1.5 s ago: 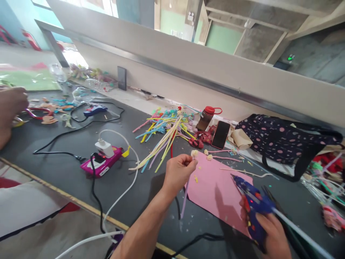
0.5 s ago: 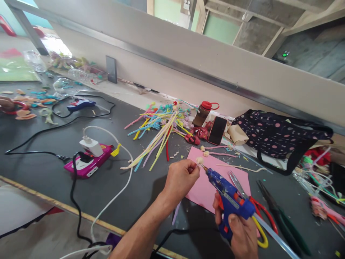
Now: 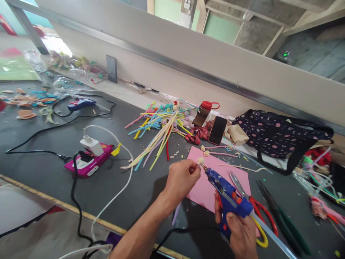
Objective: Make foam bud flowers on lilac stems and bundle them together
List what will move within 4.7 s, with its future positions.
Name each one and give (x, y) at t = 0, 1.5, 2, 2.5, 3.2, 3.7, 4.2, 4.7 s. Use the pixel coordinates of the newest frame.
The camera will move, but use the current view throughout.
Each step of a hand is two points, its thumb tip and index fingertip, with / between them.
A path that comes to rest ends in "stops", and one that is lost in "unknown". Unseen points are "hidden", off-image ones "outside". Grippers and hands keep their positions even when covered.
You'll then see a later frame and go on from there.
blue hot glue gun: (227, 196) hidden hidden (245, 204) (221, 211) stops
lilac stem with cream foam bud: (183, 191) (184, 192) (184, 192) (187, 192) (188, 209) (189, 212) (187, 212) (187, 211)
left hand: (197, 168)/(199, 173) (199, 169)/(199, 174) (199, 169)/(199, 174) (201, 166)/(197, 173) (214, 185)/(207, 190) (214, 187)/(208, 193) (213, 193)/(211, 202) (213, 195)/(210, 202)

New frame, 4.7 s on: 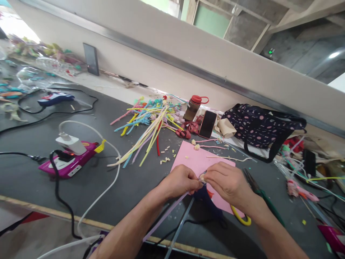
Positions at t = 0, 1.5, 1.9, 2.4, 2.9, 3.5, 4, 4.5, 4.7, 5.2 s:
lilac stem with cream foam bud: (176, 203) (177, 202) (176, 203) (176, 203) (187, 193) (184, 182) (187, 185) (183, 191) stops
left hand: (202, 185)/(199, 192) (203, 185)/(201, 190) (204, 186)/(202, 191) (203, 185)/(202, 190) (197, 166)/(197, 170) (191, 157)/(194, 159) (192, 158)/(189, 163) (197, 161)/(196, 166) (198, 163)/(197, 166) (194, 162)/(196, 165)
right hand: (208, 179)/(205, 182) (215, 177)/(207, 175) (218, 182)/(205, 177) (214, 181)/(201, 177) (207, 183)/(202, 181) (187, 173)/(187, 177) (190, 171)/(190, 177) (218, 165)/(216, 171) (214, 167)/(212, 172) (211, 188)/(209, 188)

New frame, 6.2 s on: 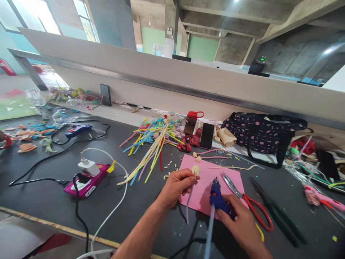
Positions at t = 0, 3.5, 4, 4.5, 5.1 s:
blue hot glue gun: (218, 199) hidden hidden (217, 202) (214, 205)
lilac stem with cream foam bud: (190, 196) (190, 209) (190, 209) (190, 209) (176, 197)
left hand: (196, 178)/(198, 182) (195, 176)/(192, 184) (196, 177)/(192, 184) (195, 177)/(192, 183) (177, 164)/(174, 171)

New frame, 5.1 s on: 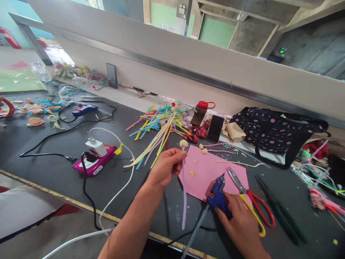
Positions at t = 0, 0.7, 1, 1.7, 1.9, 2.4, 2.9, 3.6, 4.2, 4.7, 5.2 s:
lilac stem with cream foam bud: (184, 185) (167, 175) (165, 172) (186, 191) (192, 193) (192, 193) (188, 195) (189, 197) (189, 197) (187, 198) (177, 201)
left hand: (187, 153)/(182, 160) (173, 149)/(170, 154) (170, 147)/(167, 153) (194, 160)/(191, 166) (200, 162)/(197, 168) (196, 159)/(194, 167) (198, 164)/(196, 170) (197, 162)/(195, 171) (199, 164)/(197, 171) (197, 164)/(195, 172) (198, 174)/(196, 180)
right hand: (218, 207)/(223, 194) (193, 165)/(190, 165) (174, 155)/(173, 155) (202, 167)/(200, 169) (204, 168)/(201, 170) (199, 163)/(200, 168) (200, 167)/(201, 168) (201, 161)/(200, 166) (198, 166)/(200, 170) (198, 167)/(198, 167) (209, 165)/(206, 166)

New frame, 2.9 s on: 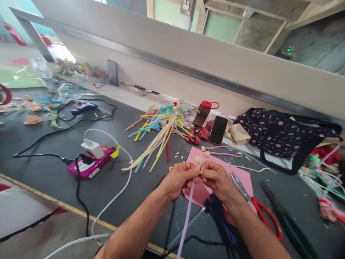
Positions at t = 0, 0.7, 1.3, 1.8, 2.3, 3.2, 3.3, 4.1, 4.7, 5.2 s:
lilac stem with cream foam bud: (189, 205) (189, 207) (190, 207) (188, 208) (177, 210) (176, 211) (176, 211) (175, 209) (174, 208) (189, 194)
small cream foam petal: (201, 172) (201, 170) (201, 168) (199, 170) (206, 174) (204, 180) (204, 180) (205, 177) (205, 175) hidden
left hand: (201, 170)/(198, 177) (200, 168)/(197, 177) (201, 171)/(199, 178) (200, 170)/(197, 179) (201, 181)/(198, 187) (201, 185)/(198, 189) (201, 185)/(199, 189) (202, 183)/(198, 187) (203, 183)/(199, 187) (200, 177)/(196, 178)
right hand: (202, 174)/(203, 175) (204, 167)/(202, 172) (201, 173)/(202, 176) (201, 173)/(200, 173) (213, 172)/(209, 173) (208, 178)/(206, 181) (208, 177)/(206, 181) (211, 176)/(205, 175) (212, 176)/(206, 175) (220, 173)/(215, 172)

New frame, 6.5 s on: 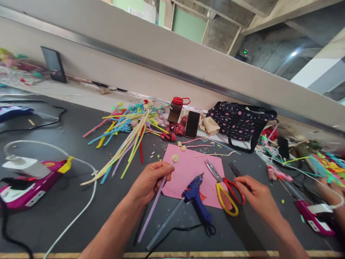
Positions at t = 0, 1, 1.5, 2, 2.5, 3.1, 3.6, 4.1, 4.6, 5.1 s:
lilac stem with cream foam bud: (157, 197) (166, 197) (161, 201) (169, 202) (171, 194) (171, 189) (170, 194) (181, 198) (182, 202) (180, 175)
scissors with red and yellow handles: (223, 183) (240, 178) (220, 174) (201, 169) (205, 167) (179, 185) (179, 191) (192, 187) (192, 186) (213, 188)
left hand: (173, 167)/(168, 175) (173, 169)/(168, 173) (171, 170)/(165, 175) (171, 171)/(167, 175) (166, 169)/(165, 172) (167, 171)/(164, 170) (168, 169)/(166, 173) (175, 175)/(174, 179) (176, 177)/(175, 179) (166, 166)/(165, 166)
right hand: (237, 185)/(234, 185) (231, 194)/(230, 171) unknown

